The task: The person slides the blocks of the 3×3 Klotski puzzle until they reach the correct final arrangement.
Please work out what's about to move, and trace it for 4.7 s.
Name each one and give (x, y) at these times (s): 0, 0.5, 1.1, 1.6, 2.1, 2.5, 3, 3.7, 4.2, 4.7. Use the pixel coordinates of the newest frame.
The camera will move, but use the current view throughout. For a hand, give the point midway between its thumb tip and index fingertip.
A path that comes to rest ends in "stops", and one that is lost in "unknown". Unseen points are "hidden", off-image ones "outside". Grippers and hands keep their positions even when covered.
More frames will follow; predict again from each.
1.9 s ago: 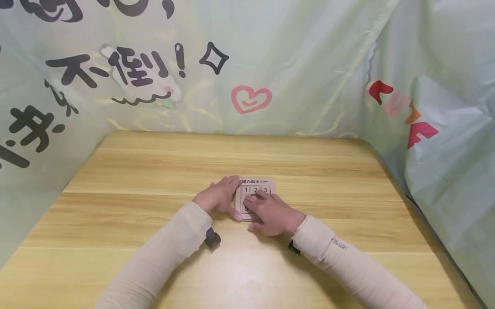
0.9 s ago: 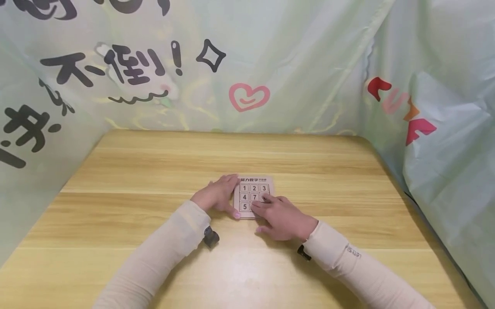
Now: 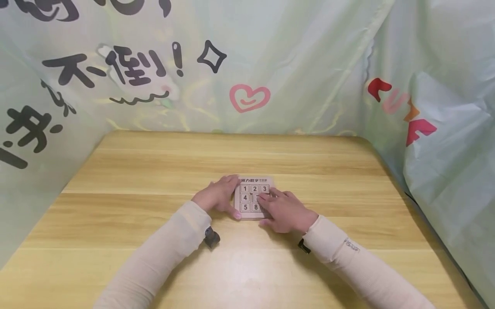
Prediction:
number 5 tile: (245, 207) (245, 207) (245, 207) (245, 207) (245, 207) (255, 207) (255, 207) (256, 206) (255, 199) (255, 199)
number 7 tile: (258, 197) (265, 197) (265, 197) (265, 197) (265, 197) (265, 197) (265, 197) (265, 197) (265, 197) (266, 206)
number 8 tile: (256, 207) (255, 202) (250, 196) stops
right hand: (263, 211) (260, 217) (257, 220) (265, 214) (253, 214) (256, 217) (251, 218) (257, 217) (262, 220) (266, 216)

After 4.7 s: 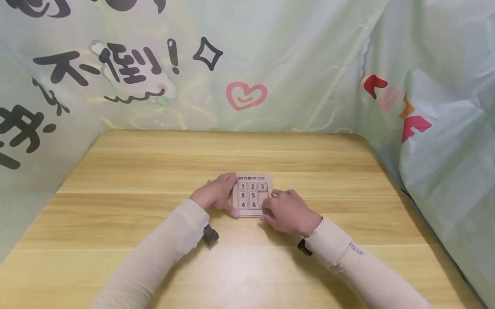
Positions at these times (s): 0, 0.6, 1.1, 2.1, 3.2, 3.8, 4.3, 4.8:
number 5 tile: (253, 195) (253, 195) (253, 195) (253, 195) (254, 205) hidden hidden hidden
number 6 tile: (254, 204) (254, 204) (263, 204) (264, 204) (263, 195) stops
number 7 tile: (264, 204) (264, 196) (256, 195) (256, 195) (256, 195) (253, 196) (253, 205) (252, 206)
number 8 tile: (243, 195) (243, 195) (243, 195) (243, 195) (243, 195) (243, 195) (243, 195) (253, 195)
right hand: (264, 214) (264, 212) (263, 214) (266, 212) (257, 213) (251, 207) (255, 214) (254, 211)

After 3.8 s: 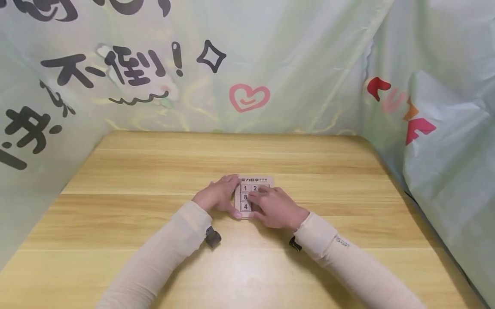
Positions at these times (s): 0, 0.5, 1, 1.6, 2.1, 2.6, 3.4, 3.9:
number 7 tile: (255, 197) (255, 206) (255, 207) (255, 207) (246, 206) stops
number 8 tile: (245, 197) (245, 197) (256, 197) (255, 197) (256, 200) (256, 206) (259, 206) hidden
right hand: (254, 208) (257, 216) (257, 213) (258, 217) (256, 214) (264, 211) (263, 217) (263, 213)

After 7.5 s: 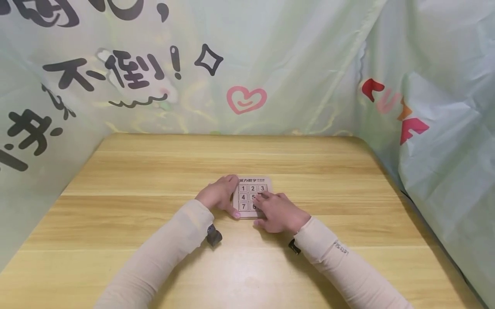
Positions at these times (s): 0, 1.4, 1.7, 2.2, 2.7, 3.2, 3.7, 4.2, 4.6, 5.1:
number 5 tile: (253, 197) (253, 197) (253, 197) (253, 197) (253, 197) (253, 197) (253, 197) (253, 197) (264, 197) (264, 197)
number 6 tile: (254, 207) (254, 207) (254, 207) (254, 207) (257, 206) (256, 206) (254, 207) (254, 207) (254, 207) (253, 197)
right hand: (257, 213) (265, 220) (265, 219) (262, 211) (260, 220) (265, 214) (261, 214) (264, 216) (266, 209) (257, 212)

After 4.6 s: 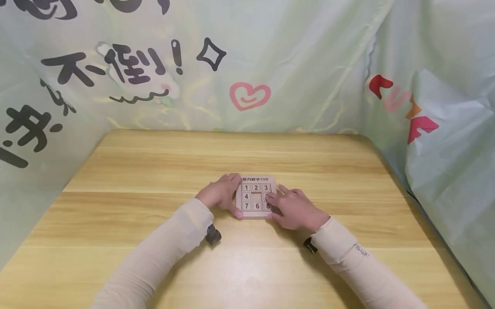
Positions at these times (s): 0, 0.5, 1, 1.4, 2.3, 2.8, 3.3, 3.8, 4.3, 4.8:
number 5 tile: (267, 197) (267, 197) (267, 197) (267, 205) hidden hidden (267, 205) (257, 206) stops
number 6 tile: (257, 206) (256, 197) (261, 195) stops
number 8 tile: (268, 206) (263, 206) (257, 205) (257, 205) (257, 203) (257, 195) stops
right hand: (268, 209) (260, 211) (260, 215) (265, 213) (261, 216) (255, 219) (270, 218) (261, 219) (260, 215) (264, 215)

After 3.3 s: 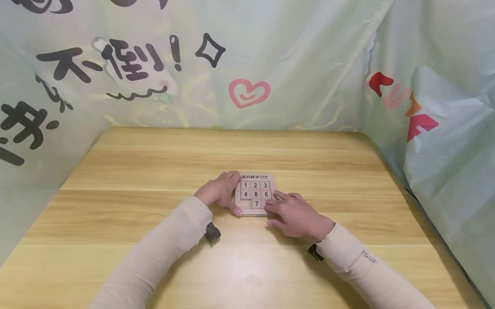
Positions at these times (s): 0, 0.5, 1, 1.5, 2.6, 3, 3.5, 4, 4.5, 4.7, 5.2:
number 5 tile: (267, 203) (256, 204) (257, 203) (256, 204) (256, 203) (255, 195) (255, 194) (256, 194) (246, 194) stops
right hand: (269, 216) (260, 217) (259, 213) (263, 213) (261, 212) (258, 212) (255, 211) (255, 210) (258, 213) (260, 209) (263, 210)

